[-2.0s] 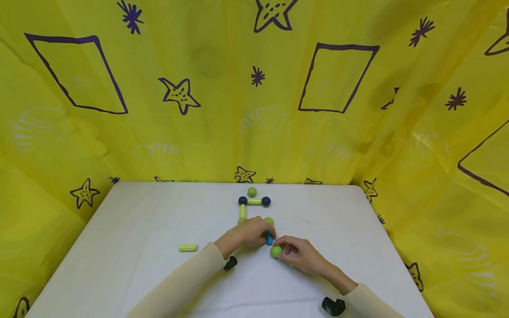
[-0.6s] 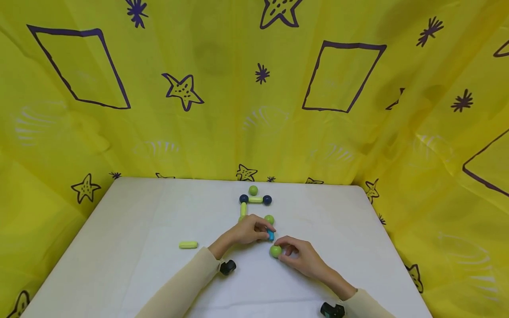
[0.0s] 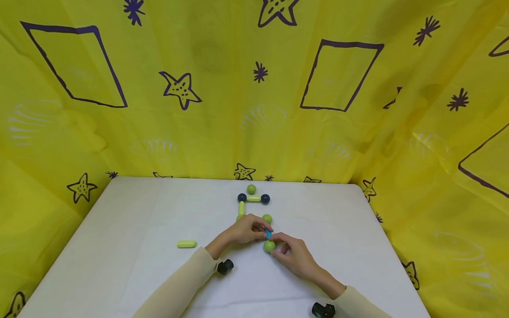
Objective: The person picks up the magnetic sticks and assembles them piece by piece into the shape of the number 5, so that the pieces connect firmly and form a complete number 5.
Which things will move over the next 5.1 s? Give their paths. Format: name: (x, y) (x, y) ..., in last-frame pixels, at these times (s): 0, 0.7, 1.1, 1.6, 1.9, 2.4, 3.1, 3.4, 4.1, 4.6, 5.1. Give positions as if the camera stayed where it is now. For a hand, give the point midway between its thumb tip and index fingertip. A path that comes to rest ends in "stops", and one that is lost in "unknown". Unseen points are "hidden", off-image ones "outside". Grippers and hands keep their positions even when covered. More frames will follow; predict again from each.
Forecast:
light green magnetic stick: (187, 244) (187, 244) (187, 244) (187, 244) (187, 244) (187, 244) (187, 243) (187, 243) (188, 244) (195, 243) (211, 239)
left hand: (273, 235) (273, 234) (268, 229) (247, 223) (228, 222) (206, 225) (192, 245) (192, 246) (192, 246) (201, 246) (217, 242)

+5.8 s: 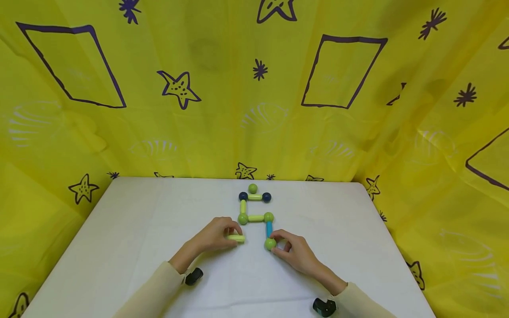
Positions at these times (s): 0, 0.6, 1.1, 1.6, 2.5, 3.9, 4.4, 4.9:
light green magnetic stick: (235, 238) (251, 243) (256, 243) stops
left hand: (243, 241) (258, 246) (263, 246) (263, 246) (258, 210) (258, 185) stops

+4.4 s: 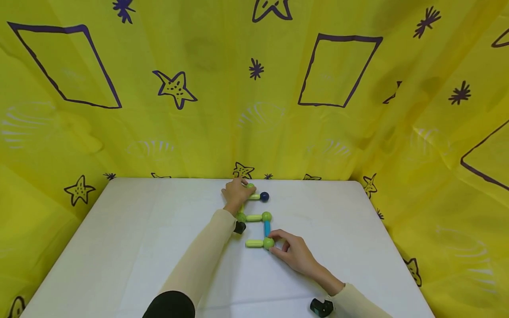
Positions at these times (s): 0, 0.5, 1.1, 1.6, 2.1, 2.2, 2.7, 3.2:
green magnetic ball: (251, 187) (250, 186) (247, 184) (238, 200) (231, 228) (232, 236) (236, 241) (239, 244)
left hand: (255, 188) (255, 186) (253, 185) (244, 201) (237, 231) (238, 237) (243, 243) (246, 246)

